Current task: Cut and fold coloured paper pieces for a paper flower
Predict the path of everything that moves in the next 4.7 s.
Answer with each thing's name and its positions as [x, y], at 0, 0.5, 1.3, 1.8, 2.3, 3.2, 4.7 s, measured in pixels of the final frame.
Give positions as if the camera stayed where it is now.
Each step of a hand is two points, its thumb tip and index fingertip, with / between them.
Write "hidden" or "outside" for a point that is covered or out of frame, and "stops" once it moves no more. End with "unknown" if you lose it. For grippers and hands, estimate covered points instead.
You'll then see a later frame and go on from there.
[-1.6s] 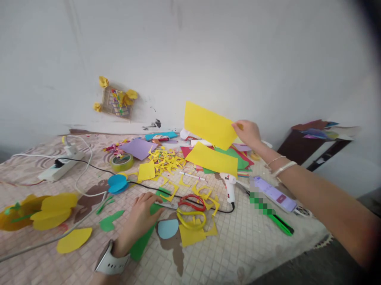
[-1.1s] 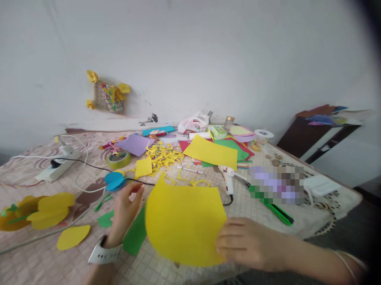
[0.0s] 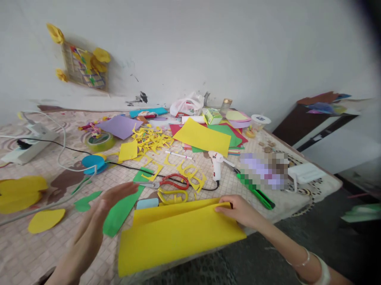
large yellow paper sheet: [179, 236] [183, 229] [173, 235] [175, 241] [171, 237] [177, 238] [177, 236]
scissors with red and yellow handles: [170, 188] [170, 188] [157, 179] [153, 178] stops
small yellow paper square: [155, 208] [155, 208] [155, 208] [155, 208] [155, 208] [153, 201] [148, 187]
left hand: [110, 201]/[134, 189] [183, 268]/[213, 245] [179, 279]/[203, 250] [181, 273]/[207, 252] [193, 270]/[208, 252] [187, 269]/[203, 245] [186, 268]/[201, 249]
right hand: [216, 208]/[221, 213] [221, 204]/[220, 203] [173, 190]/[177, 191] [188, 220]/[190, 215] [172, 212]/[173, 205] [162, 206]/[162, 197] [198, 212]/[198, 212]

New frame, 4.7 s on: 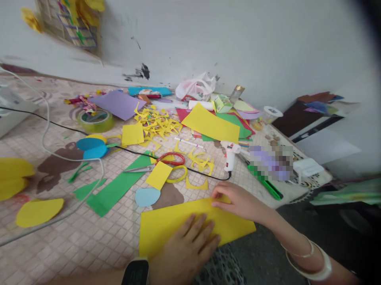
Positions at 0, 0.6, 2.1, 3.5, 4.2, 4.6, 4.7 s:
left hand: [206, 256]/[220, 238] [204, 252]/[220, 238] [203, 249]/[218, 238] [208, 253]/[218, 235] stops
right hand: [215, 202]/[215, 202] [220, 199]/[223, 199] [239, 204]/[244, 209] [232, 200]/[239, 209] stops

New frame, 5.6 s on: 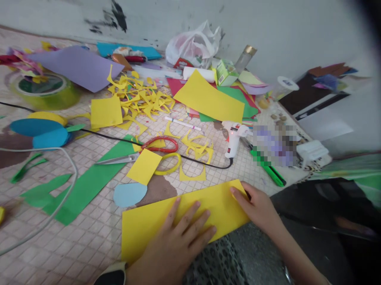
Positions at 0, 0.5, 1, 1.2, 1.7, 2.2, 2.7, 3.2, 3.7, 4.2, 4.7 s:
left hand: [205, 255]/[216, 231] [204, 255]/[215, 231] [201, 251]/[214, 230] [202, 253]/[214, 231] [197, 249]/[214, 231] [202, 252]/[214, 230] [203, 253]/[212, 224] [204, 255]/[212, 224] [203, 252]/[210, 222] [200, 253]/[208, 225] [200, 253]/[210, 224]
right hand: [232, 189]/[239, 199] [233, 188]/[237, 197] [232, 188]/[238, 197] [233, 188]/[239, 198] [233, 188]/[239, 198] [236, 188]/[238, 191] [238, 243]/[218, 238] [211, 223]/[204, 234] [214, 236]/[210, 248] [200, 239]/[202, 267] [208, 238]/[206, 264]

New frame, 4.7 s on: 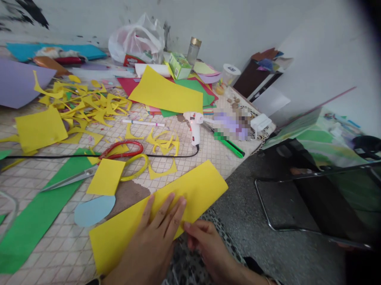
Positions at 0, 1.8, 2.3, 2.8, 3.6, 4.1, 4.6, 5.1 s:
large yellow paper sheet: [161, 217] [162, 216] [169, 211] [170, 211] [155, 207] [156, 206] [163, 203] [165, 206]
left hand: [183, 238]/[187, 209] [183, 237]/[188, 208] [166, 248]/[188, 207] [171, 240]/[188, 206] [169, 225]/[191, 209] [174, 225]/[187, 205] [181, 230]/[188, 206] [156, 244]/[165, 212]
right hand: [185, 222]/[189, 245] [182, 217]/[179, 246] [193, 211]/[200, 233] [189, 209]/[195, 231] [222, 170]/[220, 168] [186, 192]/[178, 175] [189, 194]/[179, 177] [189, 194]/[180, 176]

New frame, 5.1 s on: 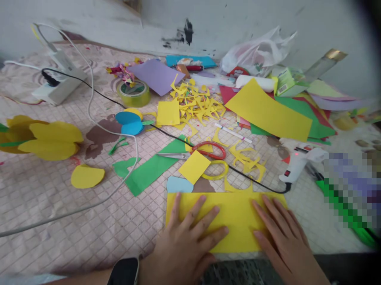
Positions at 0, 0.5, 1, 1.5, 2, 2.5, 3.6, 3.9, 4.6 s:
large yellow paper sheet: [226, 222] [226, 223] [227, 223] [221, 222] [219, 223] [216, 219] [222, 217] [222, 222] [227, 224]
left hand: [208, 253]/[229, 231] [206, 253]/[228, 231] [206, 253]/[228, 231] [203, 248]/[226, 230] [201, 244]/[225, 229] [219, 258]/[227, 229] [206, 283]/[223, 251] [172, 276]/[194, 249] outside/[238, 250]
right hand: [256, 231]/[255, 203] [247, 231]/[242, 202] unknown

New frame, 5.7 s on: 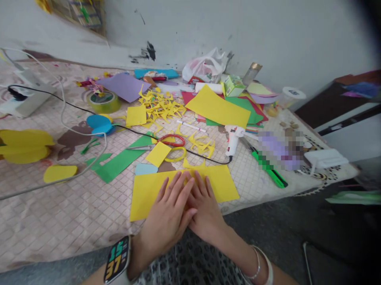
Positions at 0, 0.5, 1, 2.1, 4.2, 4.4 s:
large yellow paper sheet: [183, 192] [182, 191] [182, 191] [182, 191] [168, 188] [168, 188]
left hand: [192, 205]/[191, 181] [190, 206]/[188, 181] [204, 201]/[204, 179] [120, 225]/[129, 199] [140, 201]/[148, 193] [183, 184]/[184, 169]
right hand: [178, 207]/[176, 181] [215, 198]/[212, 179] [223, 203]/[221, 182] [216, 206]/[212, 186] [206, 201]/[200, 188] [248, 175]/[245, 167]

